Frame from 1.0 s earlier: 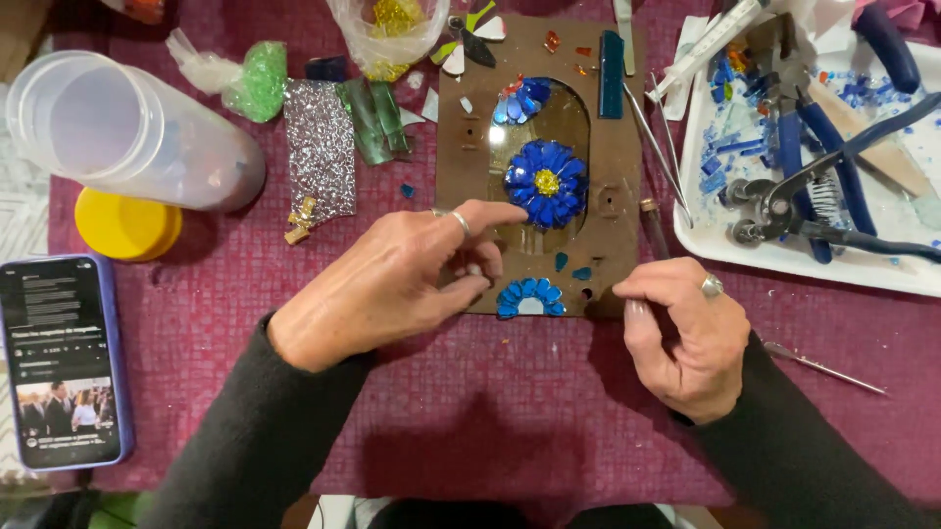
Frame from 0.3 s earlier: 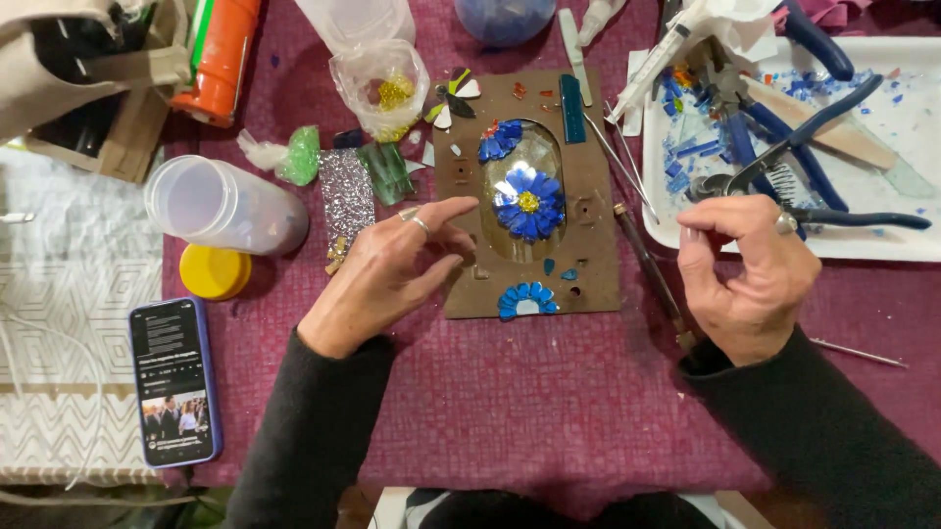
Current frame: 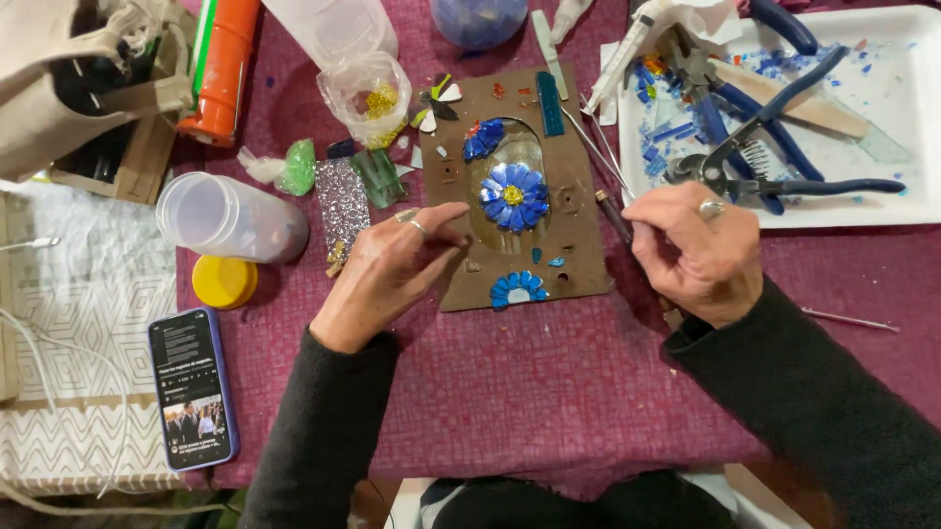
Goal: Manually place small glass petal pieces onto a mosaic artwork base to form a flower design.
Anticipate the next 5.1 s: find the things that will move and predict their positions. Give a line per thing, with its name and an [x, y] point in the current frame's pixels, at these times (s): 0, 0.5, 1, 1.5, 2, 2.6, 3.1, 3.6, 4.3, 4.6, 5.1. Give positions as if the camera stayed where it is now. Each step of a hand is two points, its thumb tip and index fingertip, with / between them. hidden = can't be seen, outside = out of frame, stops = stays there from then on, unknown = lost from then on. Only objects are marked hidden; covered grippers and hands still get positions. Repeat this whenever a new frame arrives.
left hand: [455, 252]/[462, 204] [455, 237]/[456, 196] [433, 237]/[442, 196] [459, 245]/[462, 198] [463, 247]/[468, 211] [474, 322]/[487, 207] [476, 323]/[483, 221] [481, 328]/[486, 207] [488, 330]/[486, 215] stops
right hand: [639, 215]/[636, 207] [616, 242]/[606, 232] [605, 249]/[595, 245] [589, 266]/[574, 253] [579, 281]/[562, 267] [578, 285]/[559, 271] [531, 310]/[530, 285] [537, 311]/[531, 289] stops

